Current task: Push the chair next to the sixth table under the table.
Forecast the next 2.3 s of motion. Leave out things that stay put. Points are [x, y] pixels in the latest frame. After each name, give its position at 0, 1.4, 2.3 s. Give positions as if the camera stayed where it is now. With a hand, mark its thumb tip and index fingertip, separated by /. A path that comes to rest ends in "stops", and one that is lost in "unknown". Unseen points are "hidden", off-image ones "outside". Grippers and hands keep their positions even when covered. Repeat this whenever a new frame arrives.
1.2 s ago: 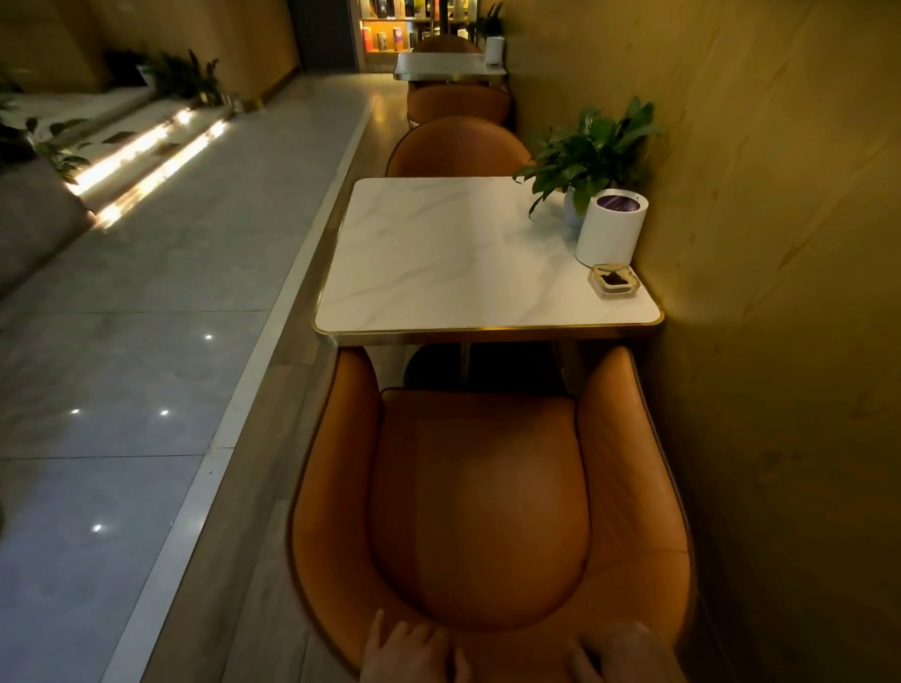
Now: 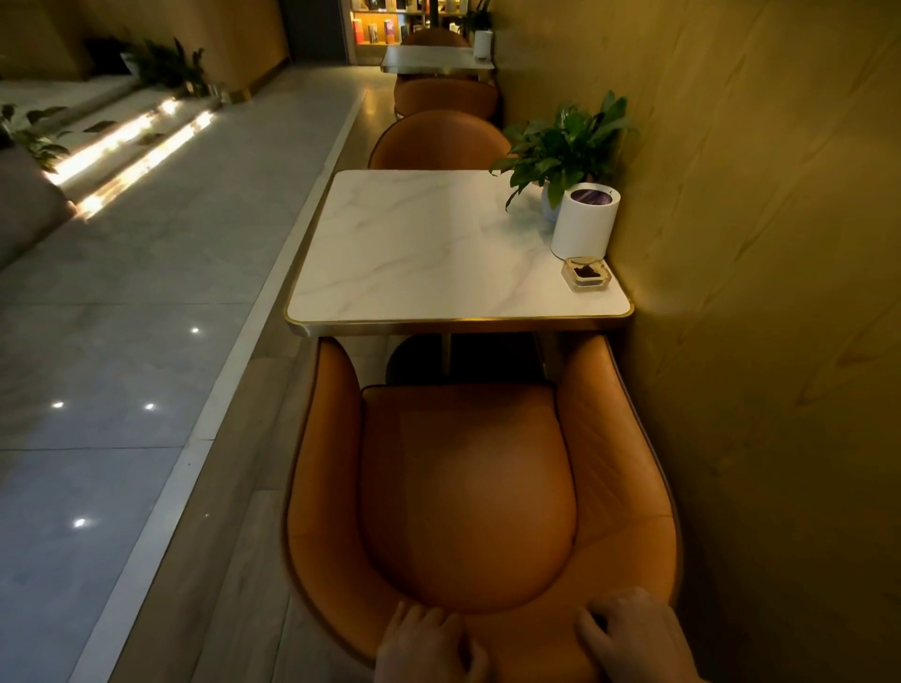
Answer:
orange leather armchair: [472, 504] [471, 526] [471, 533]
left hand: [487, 663]/[477, 645] [475, 635]/[460, 645] [451, 641]/[440, 647]
right hand: [566, 596]/[583, 621] [568, 608]/[578, 625] [556, 616]/[567, 636]

